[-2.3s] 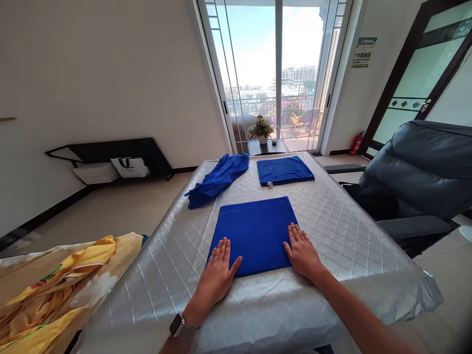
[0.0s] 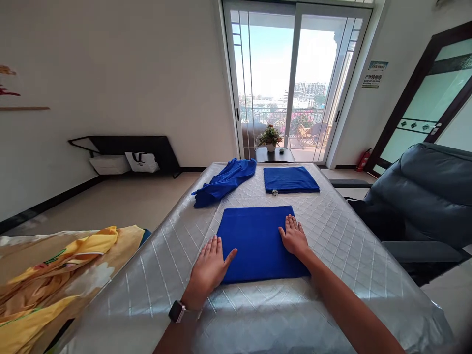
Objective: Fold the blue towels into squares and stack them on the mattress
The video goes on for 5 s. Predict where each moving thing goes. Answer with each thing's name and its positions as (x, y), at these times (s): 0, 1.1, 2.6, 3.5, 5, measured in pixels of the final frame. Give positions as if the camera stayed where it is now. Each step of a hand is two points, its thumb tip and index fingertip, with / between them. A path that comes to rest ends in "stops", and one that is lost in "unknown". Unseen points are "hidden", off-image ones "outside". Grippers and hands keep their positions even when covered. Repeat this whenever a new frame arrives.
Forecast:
right hand: (280, 227)/(287, 217) (280, 223)/(286, 214) (281, 215)/(284, 206) (280, 214)/(284, 206) (318, 267)/(311, 267)

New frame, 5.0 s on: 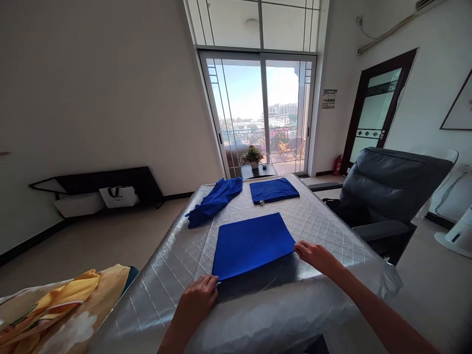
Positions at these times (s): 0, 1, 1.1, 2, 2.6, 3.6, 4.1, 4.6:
blue towel: (252, 244) (267, 215) (269, 215) (271, 171) (272, 186) stops
blue towel: (207, 207) (207, 207) (207, 207) (207, 207) (207, 207) (209, 206) (208, 193) (217, 236)
left hand: (212, 286)/(219, 281) (216, 228)/(225, 213) unknown
right hand: (298, 250)/(295, 253) (321, 199)/(312, 191) (322, 190)/(315, 184) (293, 173)/(292, 172) (295, 192)/(293, 192) (285, 197)/(283, 193) (285, 198)/(283, 193) (278, 201)/(276, 205)

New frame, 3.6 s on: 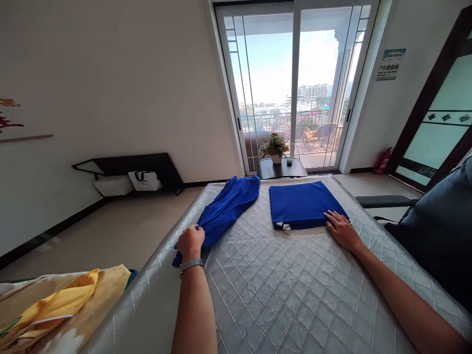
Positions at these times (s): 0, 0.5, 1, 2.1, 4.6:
blue towel: (210, 226) (201, 219) (197, 338) outside (259, 319)
left hand: (199, 227)/(198, 227) (176, 209)/(179, 206) outside (174, 295)/(184, 274) outside/(13, 320)
right hand: (327, 223)/(323, 214) (328, 224)/(323, 214) (324, 245)/(317, 246) outside outside

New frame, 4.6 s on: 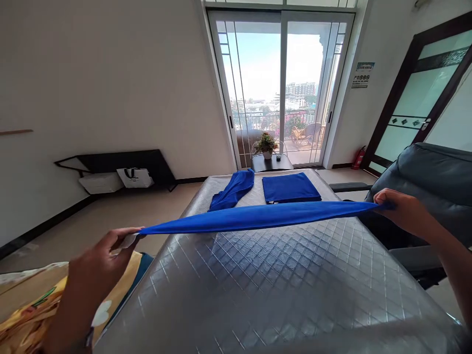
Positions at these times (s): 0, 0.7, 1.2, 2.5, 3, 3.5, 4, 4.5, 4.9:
blue towel: (262, 215) (261, 264) (261, 268) (261, 268) (265, 272) (264, 268) stops
right hand: (370, 205)/(378, 207) (363, 269)/(363, 276) (345, 237)/(343, 240) (348, 250)/(357, 251) (372, 275)/(370, 277) (268, 247)/(266, 234) (287, 234)/(289, 223) (321, 225)/(325, 217) (324, 223)/(326, 216)

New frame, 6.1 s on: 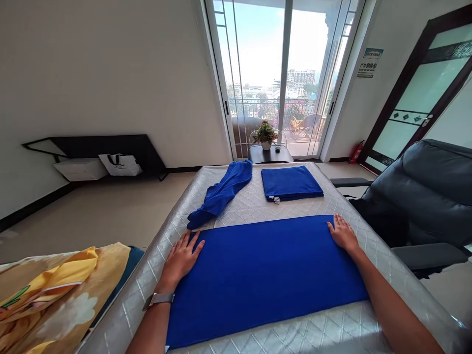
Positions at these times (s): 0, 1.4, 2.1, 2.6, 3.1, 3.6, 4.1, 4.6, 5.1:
left hand: (201, 243)/(197, 231) (198, 244)/(197, 232) (196, 285)/(198, 264) (195, 303)/(192, 277) (195, 304)/(191, 277) (192, 302)/(189, 277) (203, 242)/(199, 233) stops
right hand: (328, 224)/(335, 216) (326, 226)/(331, 217) (330, 227)/(335, 217) (286, 252)/(290, 235) (288, 275)/(293, 251) (352, 263)/(356, 245) (353, 266)/(356, 247) (293, 245)/(295, 228) (271, 236)/(274, 222)

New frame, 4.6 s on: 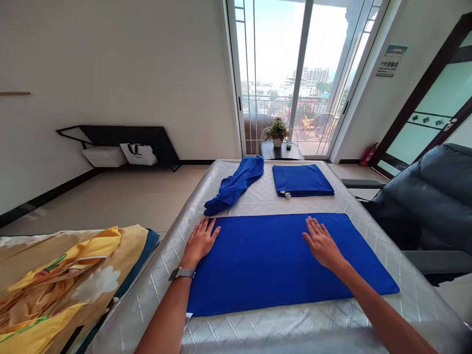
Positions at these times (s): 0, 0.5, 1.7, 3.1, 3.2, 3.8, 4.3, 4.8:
blue towel: (282, 259) (282, 259) (282, 259) (282, 259) (282, 259) (273, 254) (267, 256) (248, 258)
left hand: (219, 229)/(214, 217) (217, 229)/(213, 218) (218, 229)/(213, 218) (250, 222)/(243, 216) (323, 247)/(317, 243) (393, 288)/(389, 287) (339, 262)/(341, 255) (200, 306)/(198, 302)
right hand: (305, 236)/(306, 221) (283, 227)/(285, 215) (333, 213)/(337, 207) (339, 218)/(339, 210) (341, 217)/(339, 209) (346, 211)/(343, 213) (336, 202)/(330, 202) (230, 199)/(226, 197)

